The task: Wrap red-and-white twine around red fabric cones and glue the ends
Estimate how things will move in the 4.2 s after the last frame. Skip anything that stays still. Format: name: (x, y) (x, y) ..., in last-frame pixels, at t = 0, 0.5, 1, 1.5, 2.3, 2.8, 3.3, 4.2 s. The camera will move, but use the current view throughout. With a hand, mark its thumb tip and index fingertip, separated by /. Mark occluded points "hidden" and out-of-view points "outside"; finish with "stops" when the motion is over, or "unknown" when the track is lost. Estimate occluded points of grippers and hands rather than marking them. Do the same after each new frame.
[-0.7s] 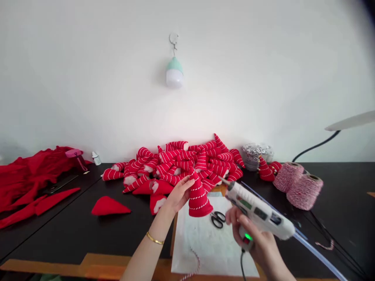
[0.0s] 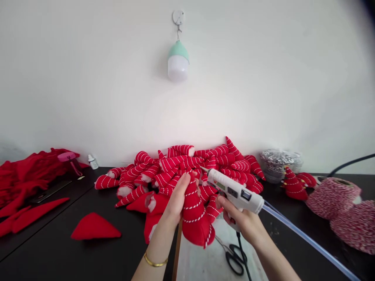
white hot glue gun: (234, 192) (228, 198) (224, 199) (224, 197) (225, 196) (225, 196) (238, 189) (237, 182)
twine-striped red fabric cone: (196, 212) (196, 212) (196, 212) (196, 213) (196, 214) (196, 214) (198, 219) (205, 224)
right hand: (219, 195)/(219, 204) (212, 204)/(219, 215) (210, 205)/(215, 216) (210, 204)/(214, 211) (211, 204)/(213, 210) (209, 203)/(223, 223) (219, 193)/(219, 199) (220, 188)/(224, 186)

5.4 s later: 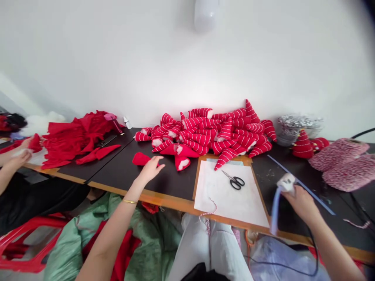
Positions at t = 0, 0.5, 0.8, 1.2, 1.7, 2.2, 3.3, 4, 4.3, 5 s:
white hot glue gun: (287, 184) (278, 185) (280, 185) (280, 185) (280, 185) hidden (248, 200) stops
red fabric cone: (182, 162) (188, 175) (187, 180) (185, 182) (211, 186) (217, 189) (221, 192) stops
left hand: (164, 166)/(165, 159) (183, 176)/(188, 173) (191, 169)/(183, 163) (186, 183)/(185, 167) (213, 183)/(214, 178) (223, 178)/(223, 176) (227, 178)/(225, 175) stops
right hand: (280, 190)/(285, 190) (288, 201)/(286, 194) (242, 199)/(236, 197) (217, 198)/(215, 198) (250, 194)/(247, 191) unknown

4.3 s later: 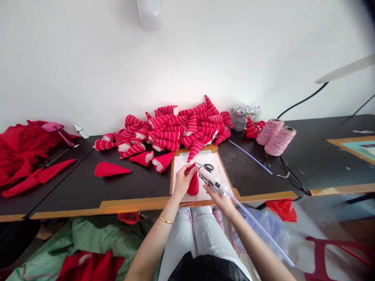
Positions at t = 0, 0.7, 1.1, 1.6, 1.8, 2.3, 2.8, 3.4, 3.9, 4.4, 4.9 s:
white hot glue gun: (212, 181) (211, 181) (213, 180) (231, 175) (240, 174) (231, 176) (226, 178) (220, 181) (220, 182) (219, 182) (226, 181)
red fabric cone: (193, 183) (193, 182) (193, 182) (212, 181) (221, 177) (213, 181) (210, 185) (206, 190) (205, 190) (205, 191) (203, 188)
red-and-white twine strand: (186, 205) (186, 205) (186, 205) (186, 205) (186, 205) (188, 201) (190, 198) stops
left hand: (196, 168)/(196, 167) (196, 168)/(195, 166) (194, 168)/(193, 166) (193, 163)/(194, 161) (194, 172)/(191, 174) (201, 187)/(198, 190) (199, 169)/(198, 170) (199, 173)/(197, 172) (199, 168)/(196, 170) stops
right hand: (203, 185)/(207, 187) (202, 185)/(207, 188) (204, 184)/(208, 186) (215, 180)/(219, 175) (224, 177)/(228, 176) (216, 181)/(220, 170) unknown

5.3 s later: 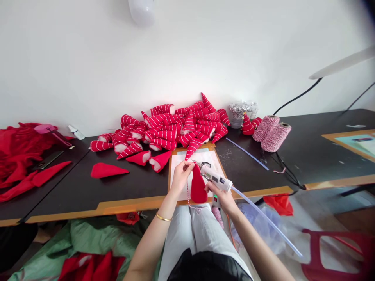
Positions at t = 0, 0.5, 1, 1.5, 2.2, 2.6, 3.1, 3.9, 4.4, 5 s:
white hot glue gun: (216, 178) (216, 177) (217, 178) (216, 178) (231, 158) (234, 155) stops
red fabric cone: (198, 187) (198, 187) (198, 186) (197, 186) (197, 186) (195, 182) (194, 184) (198, 177) (189, 167) (177, 133)
red-and-white twine strand: (188, 194) (188, 194) (188, 193) (188, 193) (188, 195) (189, 199) (188, 201) (197, 198) (200, 181) (194, 153)
left hand: (195, 164)/(194, 168) (196, 164)/(195, 168) (195, 164)/(188, 165) (196, 164)/(186, 166) (193, 165)/(183, 168) (194, 164)/(184, 168) (195, 165)/(185, 168) (200, 174)/(196, 171) (193, 178)/(192, 159) (173, 133)/(180, 129)
right hand: (207, 183)/(207, 188) (207, 182)/(207, 188) (208, 182)/(207, 189) (208, 182)/(207, 188) (222, 161)/(229, 163) (214, 156)/(214, 155) (199, 161)/(202, 163) (203, 162)/(201, 163) (203, 154)/(207, 164) (184, 130)/(189, 136)

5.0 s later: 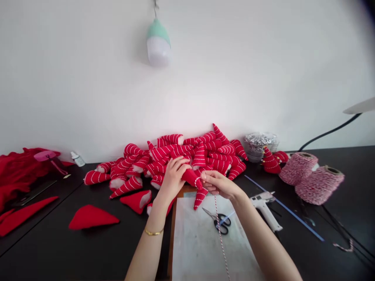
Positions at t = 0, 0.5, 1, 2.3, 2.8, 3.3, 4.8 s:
red fabric cone: (190, 176) (183, 173) (185, 170) (186, 170) (182, 168) (185, 167) (186, 175)
red-and-white twine strand: (220, 230) (217, 246) (225, 258) (218, 247) (219, 247) (220, 248) (227, 248)
left hand: (184, 175)/(193, 171) (190, 172)/(185, 169) (186, 163)/(178, 157) (176, 159)/(198, 162) (169, 161)/(188, 156) (192, 167)/(175, 155) (192, 169)/(176, 154)
right hand: (201, 178)/(207, 185) (194, 183)/(202, 191) (190, 187)/(197, 190) (191, 184)/(193, 189) (191, 184)/(193, 189) (187, 188)/(194, 192) (192, 188)/(197, 190)

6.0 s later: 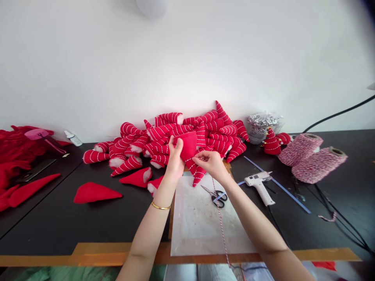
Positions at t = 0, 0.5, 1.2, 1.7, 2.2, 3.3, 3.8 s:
right hand: (189, 160)/(193, 162) (196, 159)/(199, 164) (191, 159)/(191, 162) (191, 164)/(192, 163) (193, 159)/(194, 160) (192, 156)/(195, 160) (197, 157)/(199, 161)

